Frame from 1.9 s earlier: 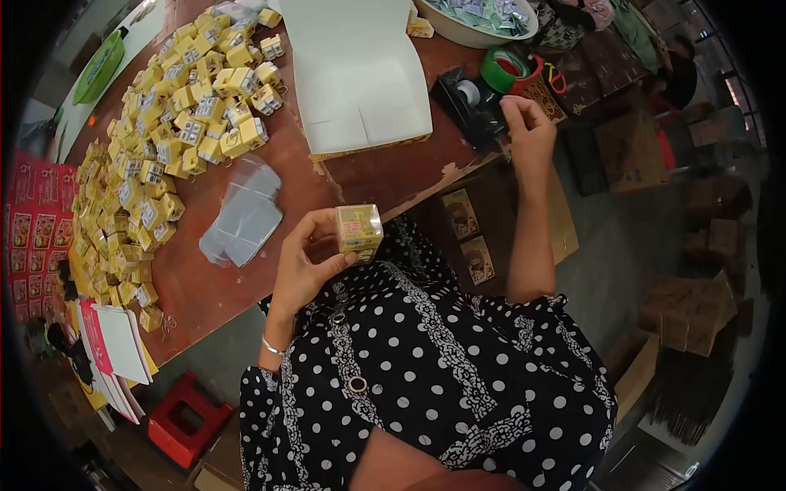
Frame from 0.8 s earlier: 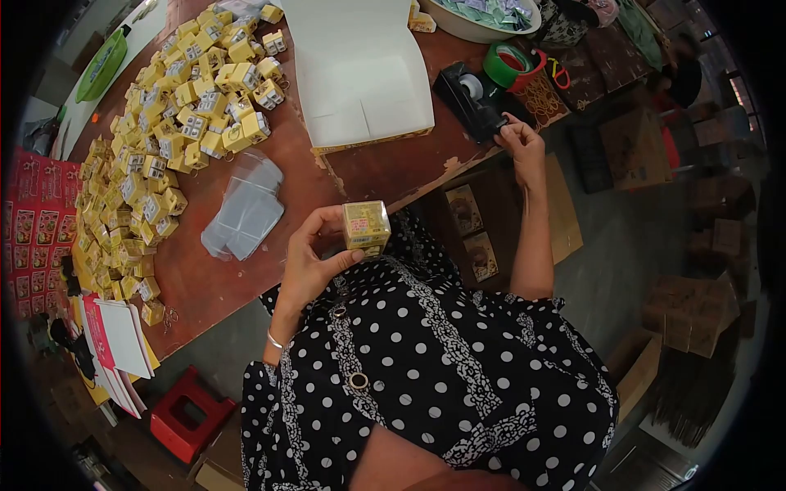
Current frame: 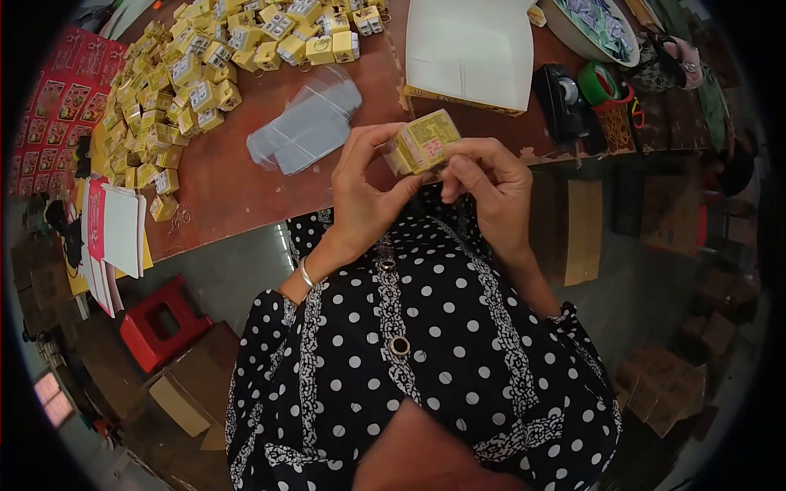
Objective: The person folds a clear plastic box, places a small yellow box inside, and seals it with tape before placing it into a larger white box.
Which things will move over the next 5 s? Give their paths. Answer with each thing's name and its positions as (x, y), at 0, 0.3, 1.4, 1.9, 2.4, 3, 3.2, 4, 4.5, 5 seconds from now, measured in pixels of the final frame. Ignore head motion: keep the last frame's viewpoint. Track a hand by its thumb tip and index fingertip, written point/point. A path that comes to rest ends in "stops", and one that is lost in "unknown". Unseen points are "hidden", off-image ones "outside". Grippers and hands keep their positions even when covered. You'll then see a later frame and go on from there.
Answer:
clear plastic box packed with yellow items: (424, 144) (418, 143) (439, 158) (441, 7) (413, 5) stops
clear folding plastic box: hidden hidden hidden hidden hidden (304, 113) (298, 118) (307, 184) (276, 189) (159, 261)
left hand: (420, 173)/(402, 130) (418, 176)/(395, 128) (416, 177)/(448, 173) (425, 142)/(443, 106) (419, 136)/(429, 91) (294, 113)/(281, 98) (290, 128)/(281, 113) (303, 182)/(287, 152) (248, 190)/(255, 174) (156, 275)/(158, 256)
right hand: (457, 159)/(447, 148) (445, 154)/(446, 136) (444, 125)/(421, 127) (445, 18)/outside (423, 23)/(431, 8) (379, 68)/(373, 51) (334, 109)/(322, 92) (357, 55)/(351, 47) (260, 69)/(258, 64) (149, 205)/(135, 208)

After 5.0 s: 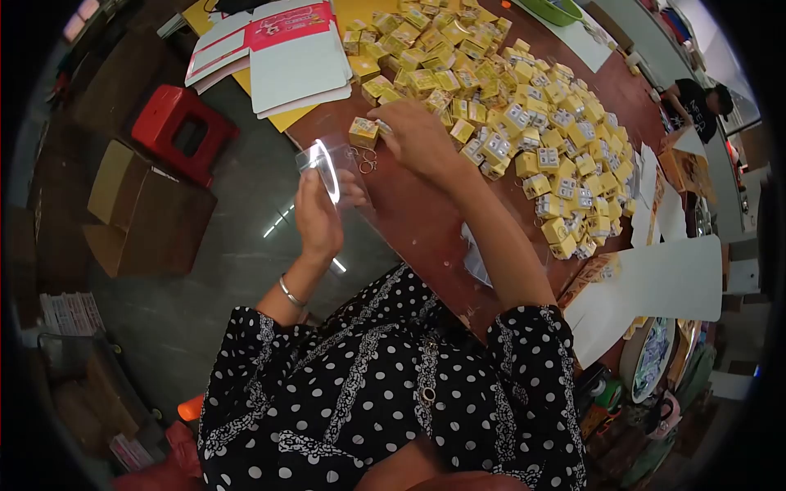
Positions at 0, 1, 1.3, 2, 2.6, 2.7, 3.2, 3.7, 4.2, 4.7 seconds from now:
clear folding plastic box: (329, 169) (462, 254) (470, 277) (477, 292) (484, 296) (484, 303) (494, 313) (508, 323) (512, 332) (510, 336)
small yellow printed box: (364, 131) (527, 260) (528, 255) (533, 292) (516, 318) (515, 315) (526, 303) (510, 301) (506, 316) (505, 319)
left hand: (312, 171)/(332, 163) (445, 248)/(462, 245) (460, 270)/(468, 262) (470, 278)/(478, 273) (481, 299)/(484, 272) (483, 305)/(487, 275) (487, 327)/(496, 292) (504, 326)/(518, 285) (509, 330)/(522, 303) (510, 338)/(525, 301)
right hand: (386, 133)/(375, 112) (555, 268)/(541, 250) (549, 260)/(537, 249) (537, 312)/(553, 296) (520, 334)/(542, 317) (513, 332)/(532, 312) (534, 326)/(547, 308) (529, 326)/(550, 301) (525, 332)/(534, 322) (523, 332)/(530, 324)

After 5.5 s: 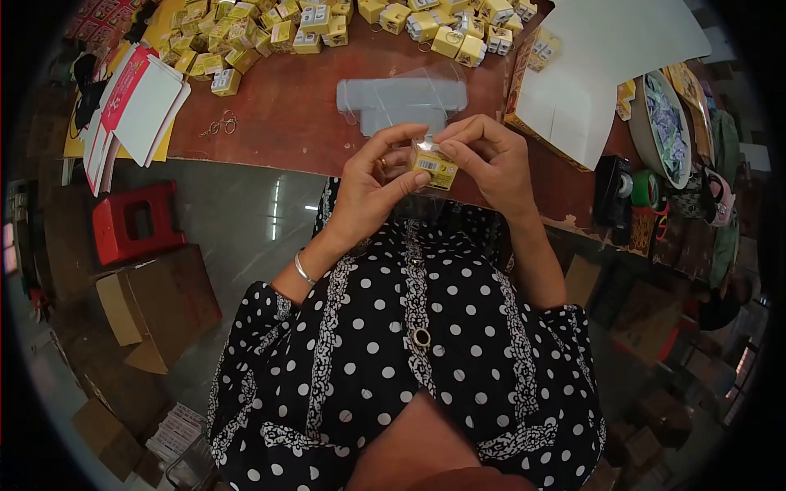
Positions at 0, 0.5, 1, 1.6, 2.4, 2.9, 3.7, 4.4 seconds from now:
clear folding plastic box: (427, 179) (428, 177) (429, 184) (428, 181) (380, 140) (358, 146) (250, 100) (340, 130)
small yellow printed box: (434, 168) (433, 166) (435, 174) (431, 170) (368, 126) (352, 160) (266, 120) (347, 157)
yellow keychain cube with white buttons: (316, 17) (316, 17) (316, 17) (316, 17) (316, 17) (316, 17) (310, 39) (390, 121)
left hand: (427, 176)/(422, 126) (433, 180)/(430, 133) (432, 182)/(426, 132) (428, 174)/(427, 145) (361, 129)/(352, 113) (350, 176)/(352, 111) (236, 128)/(264, 89) (289, 150)/(362, 105)
right hand: (448, 146)/(449, 148) (437, 157)/(439, 146) (442, 149)/(442, 147) (439, 162)/(436, 157) (464, 48)/(467, 43) (369, 100)/(361, 92) (320, 46)/(311, 9) (411, 146)/(359, 104)

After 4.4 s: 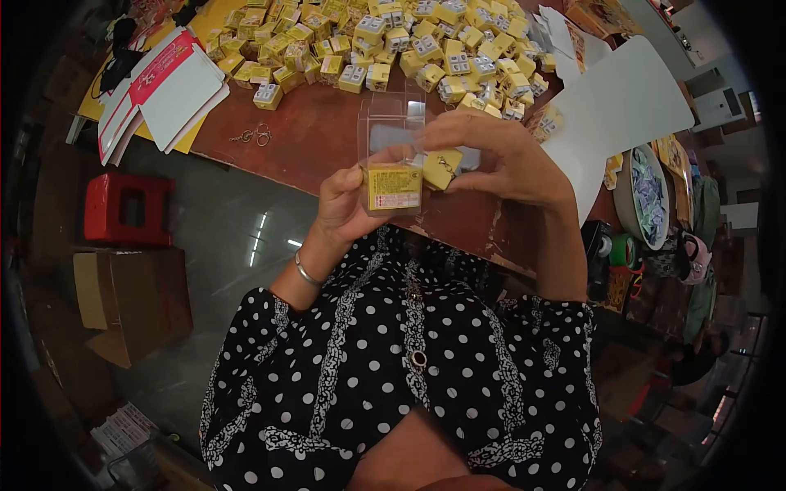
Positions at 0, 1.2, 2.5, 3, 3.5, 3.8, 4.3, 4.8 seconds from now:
clear folding plastic box: (393, 166) (440, 168) (434, 277) (431, 274) (436, 264) (449, 250) (463, 261) (472, 263)
small yellow printed box: (394, 189) (436, 198) (431, 292) (428, 291) (432, 282) (444, 267) (457, 277) (465, 279)
yellow keychain cube with white buttons: (441, 167) (439, 163) (435, 275) (431, 272) (437, 262) (449, 242) (464, 253) (472, 256)
left hand: (351, 171)/(411, 149) (430, 200)/(414, 134) (436, 263)/(438, 252) (427, 255)/(431, 249) (423, 270)/(432, 252) (436, 248)/(440, 234) (450, 257)/(457, 244) (460, 259)/(466, 246)
right hand: (450, 189)/(423, 148) (465, 179)/(487, 121) (444, 268)/(452, 261) (440, 258)/(447, 256) (450, 270)/(456, 258) (624, 259)/(620, 257) (602, 271)/(596, 276) (597, 285)/(591, 285)

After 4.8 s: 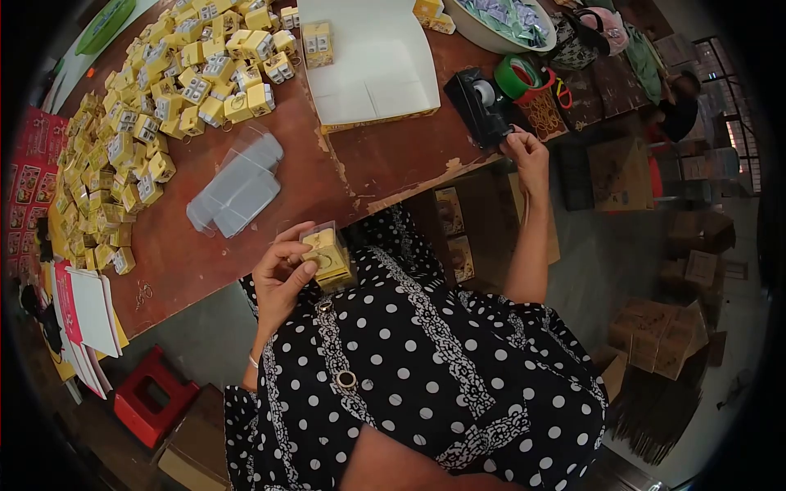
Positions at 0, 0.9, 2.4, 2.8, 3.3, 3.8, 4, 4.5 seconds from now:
clear folding plastic box: (328, 255) (299, 204) (305, 240) (317, 235) (327, 237) (333, 233) (331, 226) (305, 202)
small yellow printed box: (334, 275) hidden (306, 233) (318, 227) (327, 229) (332, 222) (329, 213) (310, 195)
yellow keychain cube with white buttons: (323, 249) (296, 203) hidden (321, 256) (331, 259) (340, 253) (337, 249) (329, 247)
left hand: (314, 264)/(308, 248) (306, 231)/(301, 217) (304, 263)/(292, 224) (314, 253)/(301, 214) (326, 256)/(312, 217) (330, 248)/(317, 210) (325, 239)/(308, 188) (312, 233)/(277, 189)
right hand: (509, 134)/(505, 138) (323, 212)/(312, 205) (402, 101)/(409, 86) (506, 120)/(505, 123) (522, 115)/(516, 120) (510, 135)/(506, 136) (512, 135)/(510, 134) (406, 163)/(402, 153)

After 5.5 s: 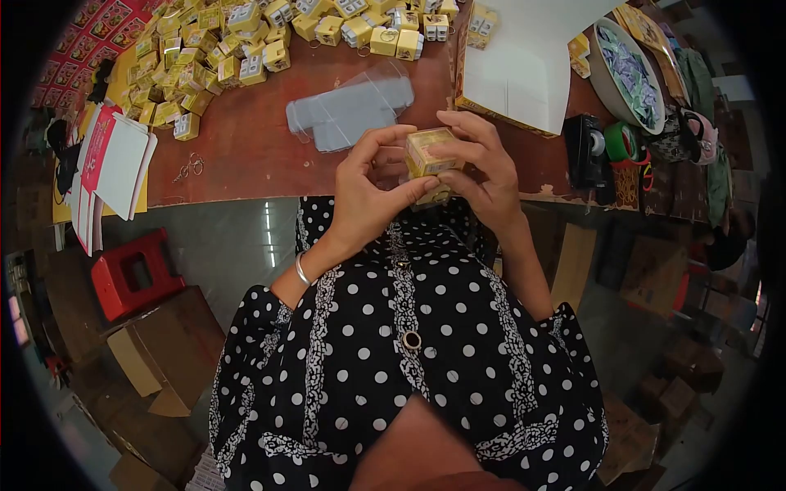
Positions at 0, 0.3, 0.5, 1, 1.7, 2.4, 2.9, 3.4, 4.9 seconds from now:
clear folding plastic box: (432, 163) (440, 146) (459, 151) (526, 33) (495, 31) stops
small yellow printed box: (434, 152) (457, 163) (467, 172) (521, 41) (491, 42) stops
yellow keychain cube with white buttons: (432, 191) (427, 128) (454, 134) (529, 27) (499, 24) stops
clear folding plastic box: hidden hidden hidden hidden (359, 94) (356, 136) (359, 152) (260, 166) (331, 163)
left hand: (433, 184)/(416, 135) (426, 185)/(445, 153) (444, 200)/(467, 193) (371, 136)/(378, 103) (335, 102)/(324, 86) (343, 136)/(336, 107) (363, 170)/(345, 128) (251, 165)/(260, 141) (334, 169)/(316, 131)
right hand: (439, 176)/(440, 134) (516, 126)/(465, 114) (498, 113)/(453, 120) (527, 45)/(542, 28) (528, 43)/(530, 33) (407, 156)/(380, 125) (441, 62)/(423, 51) (226, 72)/(224, 57) (439, 171)/(441, 120)

